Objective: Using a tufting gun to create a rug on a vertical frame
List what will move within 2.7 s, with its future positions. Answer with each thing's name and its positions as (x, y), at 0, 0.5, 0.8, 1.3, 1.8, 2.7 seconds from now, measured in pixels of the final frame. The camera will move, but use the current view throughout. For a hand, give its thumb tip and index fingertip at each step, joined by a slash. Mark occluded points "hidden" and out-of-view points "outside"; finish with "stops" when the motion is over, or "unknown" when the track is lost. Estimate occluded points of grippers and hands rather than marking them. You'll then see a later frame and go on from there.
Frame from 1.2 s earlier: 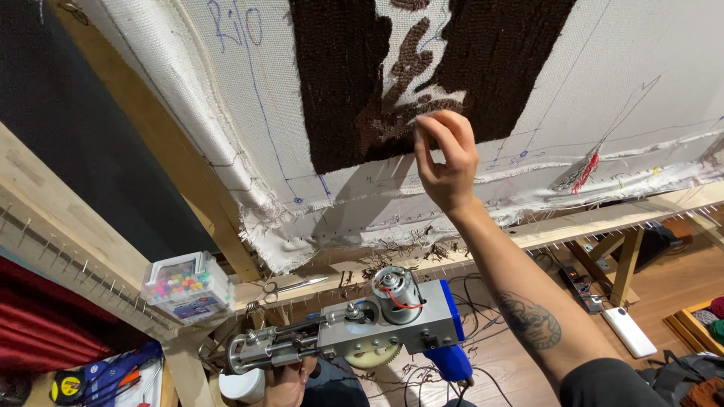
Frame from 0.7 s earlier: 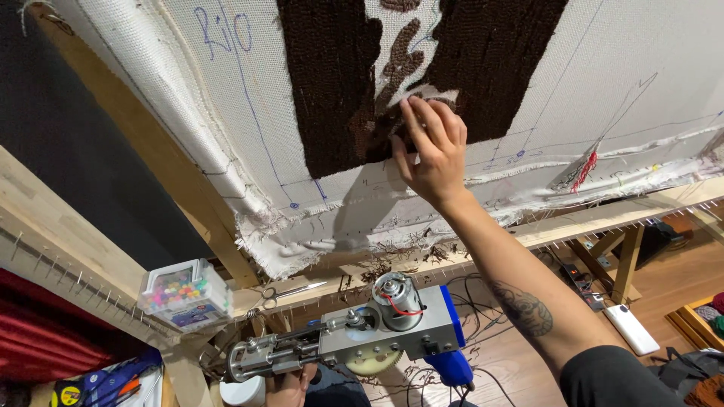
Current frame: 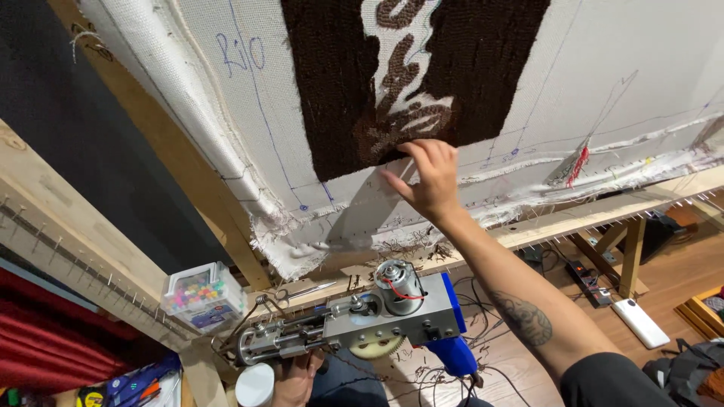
silver and blue tufting gun: (372, 320) (377, 324) (379, 321) (382, 306) (382, 309) (462, 275)
left hand: (295, 347)/(308, 346) (271, 356)/(298, 360) (283, 378)/(297, 381) (294, 348)/(315, 349) (288, 353)/(317, 347) (384, 286)/(393, 298)
right hand: (385, 165)/(400, 142) (393, 162)/(409, 153) (389, 186)/(393, 186) (391, 188)/(402, 145) (383, 190)/(390, 151) (509, 329)/(493, 311)

